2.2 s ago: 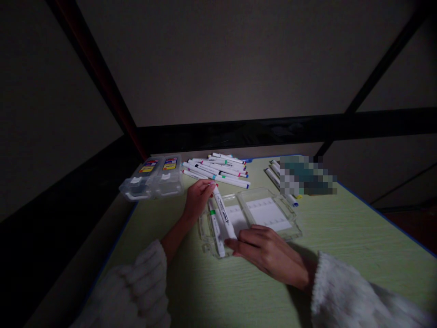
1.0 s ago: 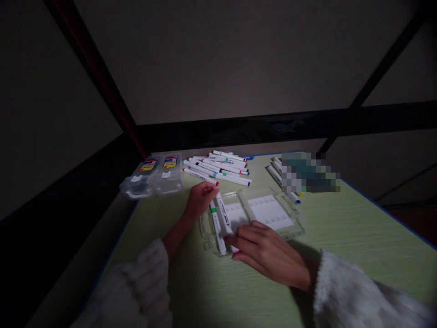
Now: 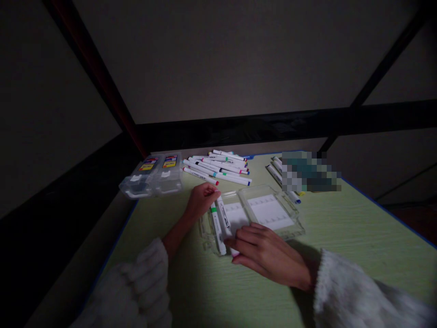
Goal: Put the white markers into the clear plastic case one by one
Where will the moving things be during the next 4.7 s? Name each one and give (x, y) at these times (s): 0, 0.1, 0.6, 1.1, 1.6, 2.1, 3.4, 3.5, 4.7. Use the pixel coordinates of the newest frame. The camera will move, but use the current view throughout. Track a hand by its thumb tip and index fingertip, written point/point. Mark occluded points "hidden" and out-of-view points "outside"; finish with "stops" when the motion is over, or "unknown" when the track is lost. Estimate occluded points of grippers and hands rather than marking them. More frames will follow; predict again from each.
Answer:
white marker with pink ends: (225, 220) (225, 220) (225, 221) (224, 222) (224, 221) (226, 223) (225, 207) (224, 204) (239, 193)
left hand: (220, 193)/(218, 193) (220, 193)/(218, 193) (220, 193)/(219, 193) (220, 193)/(218, 194) (220, 193)/(218, 194) (219, 193)/(218, 194) (205, 181)/(209, 181) (205, 181)/(208, 180) (212, 187)/(213, 184)
right hand: (232, 263)/(226, 247) (232, 263)/(226, 248) (232, 262)/(224, 246) (231, 261)/(223, 247) (231, 263)/(222, 247) (233, 261)/(224, 246) (242, 237)/(228, 222) (245, 233)/(229, 217) (265, 206)/(262, 204)

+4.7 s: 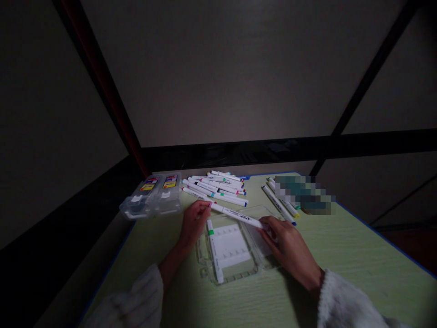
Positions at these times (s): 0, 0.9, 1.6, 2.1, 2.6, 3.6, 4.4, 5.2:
white marker with pink ends: (236, 216) (238, 216) (267, 195) (277, 203) stops
right hand: (261, 230)/(258, 227) (263, 224)/(258, 223) (284, 211)/(284, 215) (292, 212)/(298, 221) (293, 214)/(297, 221) (288, 212)/(291, 214) (225, 209)/(224, 208) (212, 206)/(214, 199)

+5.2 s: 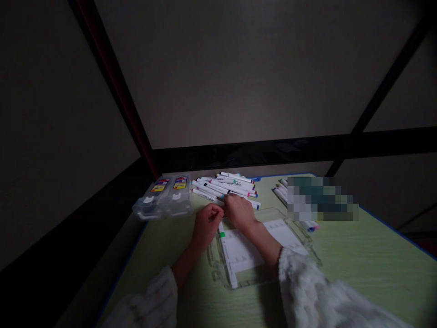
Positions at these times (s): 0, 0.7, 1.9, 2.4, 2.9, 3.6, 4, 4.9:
white marker with red ends: (208, 197) hidden (212, 197) (221, 210) (228, 219) (231, 227) (230, 231) (232, 244)
left hand: (222, 213)/(223, 214) (222, 213)/(224, 215) (223, 215)/(223, 209) (209, 204)/(203, 199) (212, 205)/(207, 202) (216, 204)/(214, 205) (219, 206)/(216, 206) (223, 214)/(222, 215)

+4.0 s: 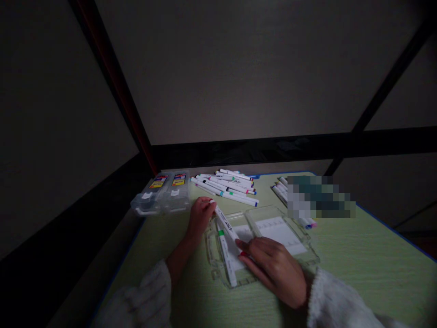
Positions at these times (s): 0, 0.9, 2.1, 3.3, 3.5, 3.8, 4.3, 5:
white marker with red ends: (227, 227) (228, 240) (231, 243) (231, 243) (231, 243) (231, 244) (231, 245) (231, 234)
left hand: (217, 203)/(214, 202) (221, 211)/(220, 212) (225, 214)/(224, 213) (225, 215)/(224, 211) (225, 215)/(225, 211) (225, 215)/(225, 213) (225, 215)/(226, 212) (219, 206)/(218, 204)
right hand: (242, 258)/(237, 252) (234, 281)/(233, 268) (238, 287)/(238, 281) (238, 287)/(240, 282) (239, 288)/(242, 284) (238, 289)/(243, 283) (238, 289)/(240, 285) (244, 265)/(238, 262)

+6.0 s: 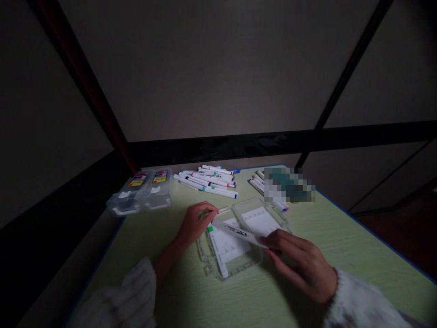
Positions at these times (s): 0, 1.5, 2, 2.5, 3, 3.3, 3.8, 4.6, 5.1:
white marker with red ends: (240, 234) (263, 180) (271, 184) (269, 184) stops
left hand: (216, 212)/(219, 215) (209, 214)/(213, 211) (208, 214)/(212, 213) (207, 213)/(212, 213) (207, 213)/(211, 214) (206, 212)/(212, 213) (207, 212)/(212, 213) (205, 211)/(211, 213) (200, 210)/(206, 211)
right hand: (272, 254)/(259, 248) (279, 194)/(281, 195) (283, 189)/(289, 195) (282, 190)/(286, 194) (281, 193)/(284, 194) (280, 196)/(283, 195) stops

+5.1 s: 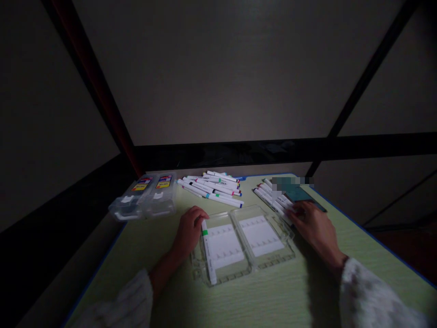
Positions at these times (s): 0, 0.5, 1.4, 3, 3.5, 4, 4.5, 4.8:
white marker with green band and blue end: (224, 199) (224, 199) (224, 199) (220, 199) (220, 201) (219, 203) stops
left hand: (202, 219)/(208, 221) (200, 219)/(206, 221) (199, 219)/(205, 221) (198, 221)/(206, 223) (199, 220)/(207, 223) (199, 220)/(206, 223) (199, 220)/(206, 222) (198, 217)/(205, 210)
right hand: (289, 211)/(293, 211) (290, 212)/(293, 210) (297, 206)/(297, 206) (233, 205)/(234, 198) unknown

